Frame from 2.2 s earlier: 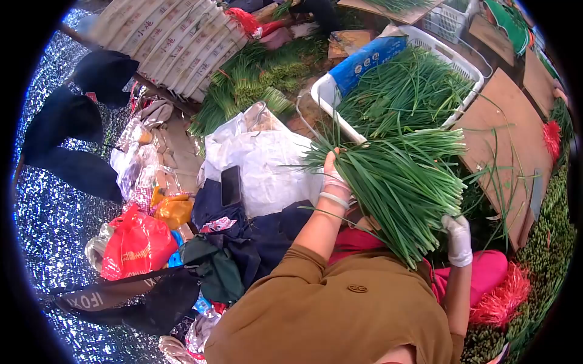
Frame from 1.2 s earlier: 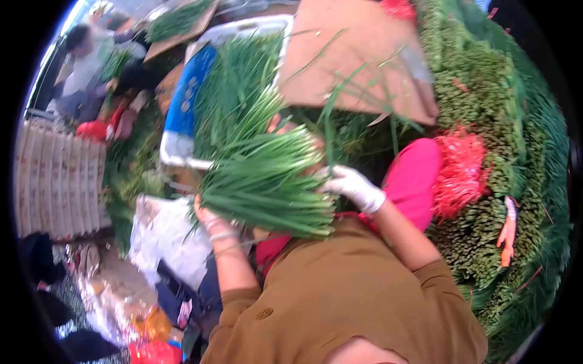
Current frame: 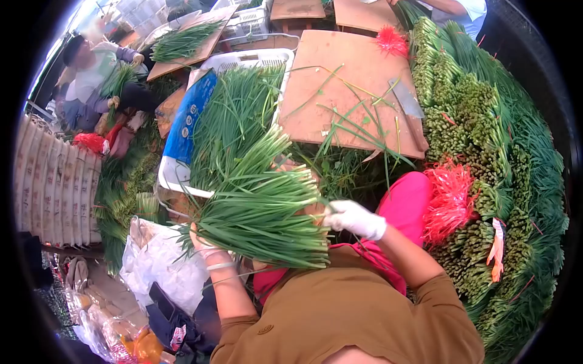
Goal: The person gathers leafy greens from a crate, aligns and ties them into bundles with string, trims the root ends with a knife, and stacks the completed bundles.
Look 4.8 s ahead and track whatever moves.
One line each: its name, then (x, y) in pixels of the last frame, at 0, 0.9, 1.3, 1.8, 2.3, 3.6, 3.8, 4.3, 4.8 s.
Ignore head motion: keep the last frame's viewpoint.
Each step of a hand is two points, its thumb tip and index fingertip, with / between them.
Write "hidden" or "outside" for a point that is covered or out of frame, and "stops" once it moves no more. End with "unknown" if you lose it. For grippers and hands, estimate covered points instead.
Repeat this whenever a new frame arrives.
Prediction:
right hand: (326, 219)/(323, 217) (338, 153)/(336, 152) (335, 171)/(330, 172) (313, 174)/(312, 175) (332, 166)/(329, 160) (303, 208)/(294, 193) (289, 138)/(284, 134) (366, 160)/(371, 158) (331, 218)/(328, 215)

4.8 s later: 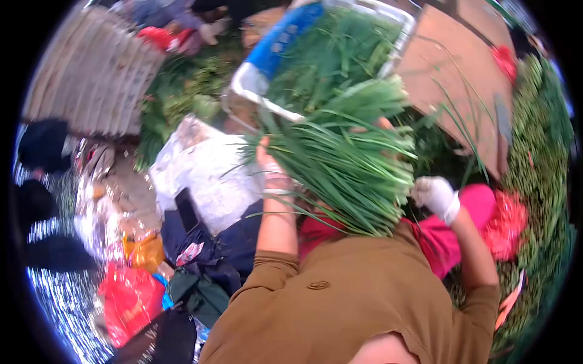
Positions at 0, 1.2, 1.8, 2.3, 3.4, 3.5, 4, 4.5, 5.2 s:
bunch of green garlic chives: (342, 162) (335, 155) (338, 158) (334, 160) (328, 167) (328, 166) (329, 166) (319, 167) (314, 171)
loose chive leaf scraps: (460, 114) (460, 114) (460, 114) (460, 114) (460, 114) (460, 114) (460, 114) (460, 114) (434, 62)
left hand: (263, 138)/(280, 133) (262, 146)/(279, 135) (262, 149)/(281, 139) (262, 150)/(278, 141) (261, 153)/(278, 143) (264, 153)/(282, 142) (272, 151)/(294, 141) (275, 154)/(279, 145) (268, 146)/(283, 140)
right hand: (414, 191)/(411, 187) (413, 193)/(417, 189) (418, 227)/(420, 226) (443, 233)/(444, 232) (408, 123)/(402, 118) (443, 118)/(435, 111) (415, 155)/(415, 155) (487, 98)/(491, 97) (440, 55)/(439, 49)

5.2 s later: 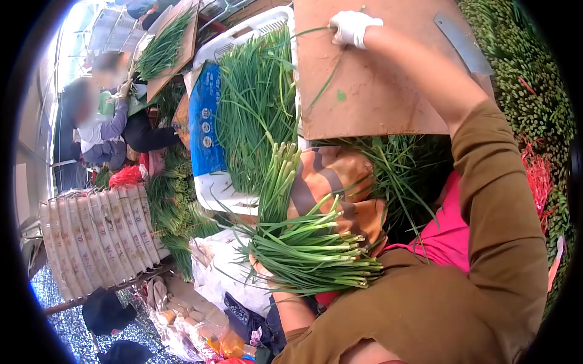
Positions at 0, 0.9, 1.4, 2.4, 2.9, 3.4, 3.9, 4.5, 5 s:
bunch of green garlic chives: (301, 244) (303, 235) (307, 233) (304, 236) (300, 236) (301, 238) (304, 276) (291, 273) (291, 271)
left hand: (251, 251)/(259, 237) (249, 251)/(258, 235) (250, 250)/(257, 233) (250, 253)/(258, 237) (242, 255)/(248, 233) (238, 256)/(242, 239) (224, 272)/(226, 255) (220, 280)/(222, 258) (221, 278)/(225, 254)
right hand: (335, 37)/(329, 29) (279, 158)/(274, 152) (426, 166)/(426, 168) (342, 170)/(332, 145) (362, 200)/(351, 168) (335, 294)/(327, 286) (263, 290)/(261, 286) (246, 271)/(249, 264) (236, 273)/(239, 267)

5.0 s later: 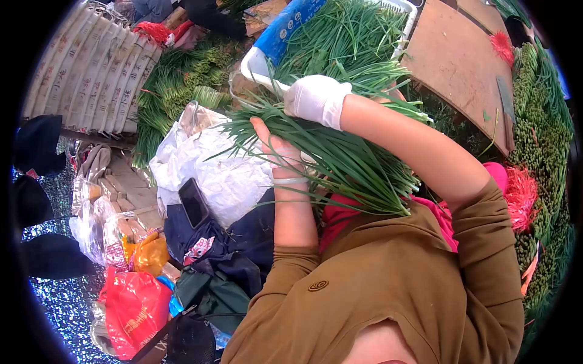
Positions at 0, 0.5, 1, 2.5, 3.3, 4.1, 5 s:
bunch of green garlic chives: (344, 150) (345, 149) (344, 145) (351, 139) (349, 153) (477, 103) (498, 102)
left hand: (251, 119)/(277, 97) (258, 114)/(280, 97) (260, 115)/(283, 98) (274, 118)/(292, 108) (263, 122)/(282, 107) outside (482, 59)/(484, 75)
right hand: (293, 111)/(296, 110) (286, 112)/(275, 105) (245, 71)/(253, 81) (496, 128)/(490, 127) (287, 118)/(293, 102) (498, 56)/(487, 51) (518, 60)/(507, 50)

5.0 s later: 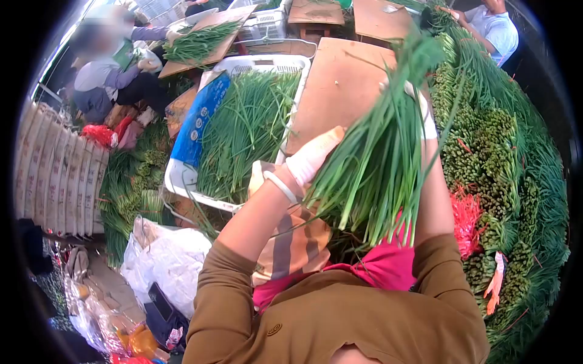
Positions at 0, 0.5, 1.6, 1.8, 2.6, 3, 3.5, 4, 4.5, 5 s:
bunch of green garlic chives: (383, 159) (363, 119) stops
left hand: (342, 127)/(359, 136) (324, 120)/(308, 112) (335, 134)/(327, 111) (334, 135)/(328, 113) (329, 132)/(327, 112) (332, 132)/(330, 110) (324, 130)/(316, 109) (332, 129)/(323, 107) (369, 146)/(372, 122) (390, 149)/(393, 132)
right hand: (408, 84)/(392, 80) (431, 117)/(430, 116) (403, 61)/(403, 65) (377, 80)/(379, 78) (386, 59)/(387, 60) (348, 82)/(351, 82) (406, 25)/(404, 28) (376, 210)/(369, 198) (372, 175)/(367, 172) (381, 184)/(378, 171)

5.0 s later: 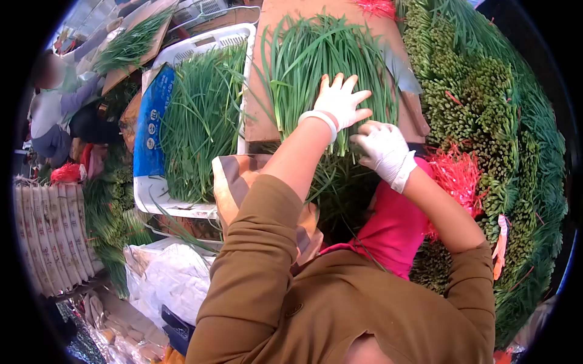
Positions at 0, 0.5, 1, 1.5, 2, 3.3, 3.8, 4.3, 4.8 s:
few chive stalks: hidden hidden (367, 185) (367, 183) (367, 182) (311, 221) (409, 73) hidden hidden
left hand: (366, 113)/(367, 91) (365, 110)/(366, 88) (372, 114)/(379, 100) (386, 137)/(395, 123) (362, 123)/(377, 113) (341, 227)/(352, 218) (311, 134)/(306, 116) (305, 117)/(298, 87) (351, 118)/(353, 97)
right hand: (363, 158)/(357, 143) (355, 191)/(359, 168) (375, 211)/(374, 225) (394, 168)/(401, 166) (370, 221)/(374, 218) (367, 238)/(359, 229) (395, 103)/(383, 92) (387, 108)/(384, 104) (390, 131)/(399, 124)

